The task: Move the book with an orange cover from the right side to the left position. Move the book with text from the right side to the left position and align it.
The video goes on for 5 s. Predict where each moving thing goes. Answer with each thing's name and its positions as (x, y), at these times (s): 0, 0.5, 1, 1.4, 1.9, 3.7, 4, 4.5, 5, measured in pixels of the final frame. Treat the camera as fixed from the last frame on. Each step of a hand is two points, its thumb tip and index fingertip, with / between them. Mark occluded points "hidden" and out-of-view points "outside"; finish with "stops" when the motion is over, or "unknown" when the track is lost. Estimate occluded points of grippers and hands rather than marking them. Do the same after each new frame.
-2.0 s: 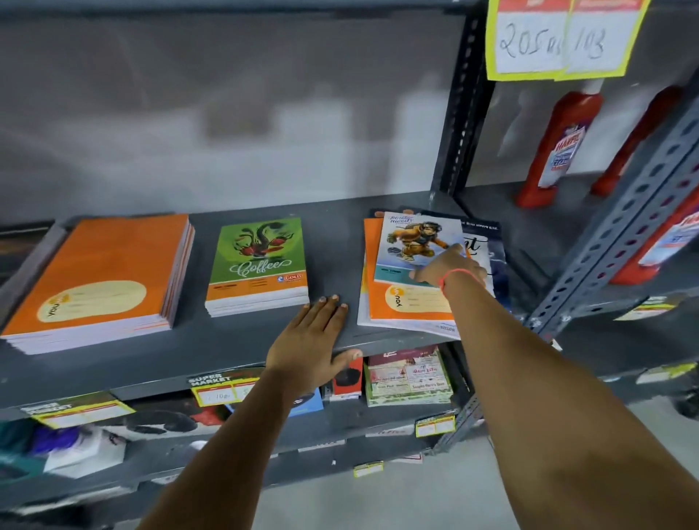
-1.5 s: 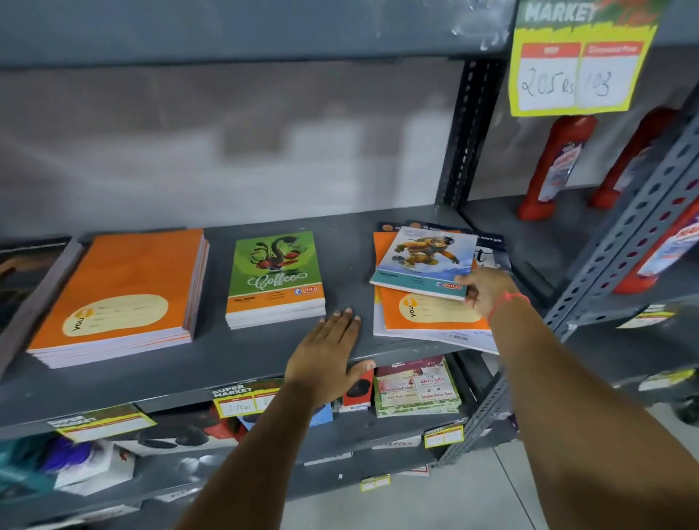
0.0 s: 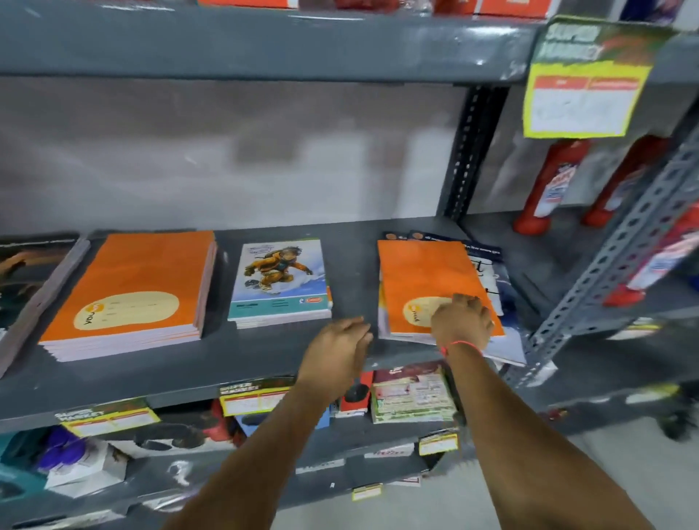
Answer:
orange notebook with cream label: (434, 284) (432, 288) (314, 239) (110, 268) (122, 287) (132, 298) stops
"Present is a gift" notebook: (485, 284) (485, 284) (485, 284) (485, 284) (485, 284) (141, 243) outside outside outside
left hand: (368, 334)/(367, 334) (387, 308)/(386, 314) (264, 272)/(266, 269) (41, 314)/(26, 302) (42, 323)/(43, 303) (5, 290)/(1, 278) outside outside (69, 261)/(79, 254)
right hand: (450, 307)/(463, 297) (476, 330)/(483, 328) (361, 270)/(358, 263) (173, 295)/(180, 297) (175, 297)/(201, 283) (184, 259)/(180, 257) outside outside (162, 254)/(185, 235)

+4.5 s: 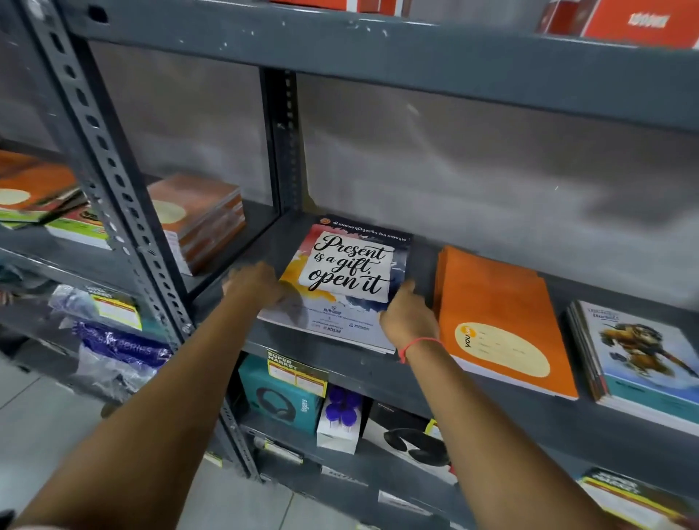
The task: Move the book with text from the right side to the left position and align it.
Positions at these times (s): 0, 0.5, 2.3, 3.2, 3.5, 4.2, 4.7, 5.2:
"Present is a gift" notebook: (345, 279) (313, 272) (313, 272) hidden hidden hidden hidden hidden
"Present is a gift" notebook: outside outside (459, 272) (334, 278) (335, 279) (336, 277) (340, 275) (342, 273)
left hand: (271, 291)/(261, 285) (504, 285)/(497, 278) (370, 286)/(369, 279) (265, 284)/(272, 278) (269, 322)/(270, 285) (262, 324)/(269, 285) (267, 310)/(267, 287) (269, 304)/(267, 285)
right hand: (389, 308)/(401, 289) (594, 310)/(612, 296) (501, 318)/(524, 313) (384, 315)/(402, 306) (363, 362)/(394, 321) (373, 354)/(398, 321) (371, 348)/(396, 319) (372, 340)/(396, 319)

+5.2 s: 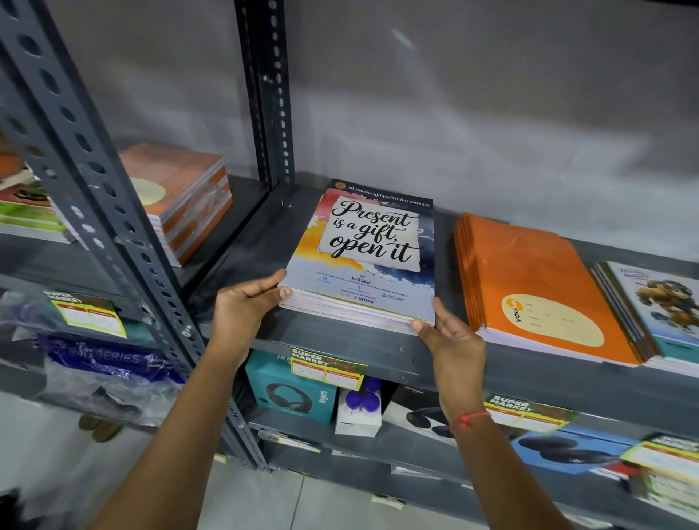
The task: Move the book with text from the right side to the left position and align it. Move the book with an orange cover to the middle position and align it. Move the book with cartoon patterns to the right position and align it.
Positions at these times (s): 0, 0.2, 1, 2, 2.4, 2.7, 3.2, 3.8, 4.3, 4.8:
orange notebook with cream label: (538, 286) (538, 286) (538, 286) (548, 285) (537, 285) (536, 287) (537, 282) (538, 276) (542, 274) (548, 276)
left hand: (286, 292)/(280, 271) (285, 292)/(280, 269) (281, 289)/(279, 267) (512, 338)/(502, 302) (510, 332)/(491, 304) (511, 332)/(490, 303) (501, 328)/(484, 300) (492, 321)/(475, 299) (491, 321)/(477, 300) outside
right hand: (412, 323)/(432, 298) (417, 319)/(433, 299) (424, 320)/(431, 309) (657, 342)/(653, 318) (607, 348)/(616, 315) (616, 360)/(618, 320) (607, 356)/(610, 321) (608, 348)/(611, 324) (610, 344)/(613, 325) outside

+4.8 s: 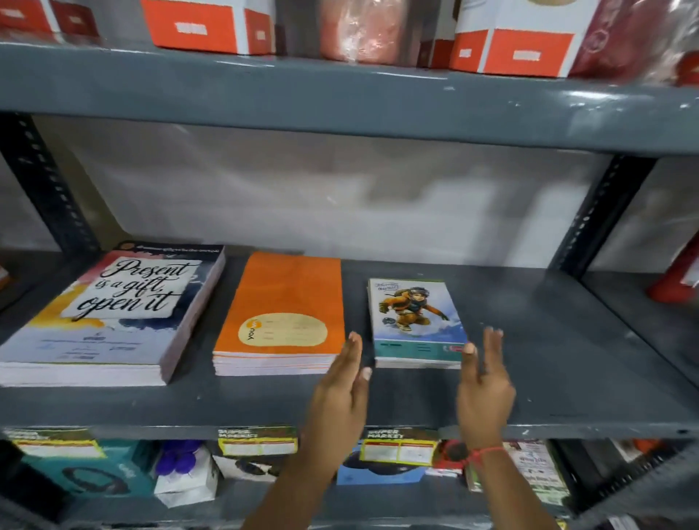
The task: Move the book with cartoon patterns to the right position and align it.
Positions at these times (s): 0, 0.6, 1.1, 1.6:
left hand: (367, 368)/(355, 327) (385, 366)/(363, 330) (380, 359)/(369, 336) (375, 356)/(369, 338)
right hand: (469, 345)/(486, 326) (458, 367)/(464, 331) (459, 359)/(459, 332) (461, 357)/(461, 333)

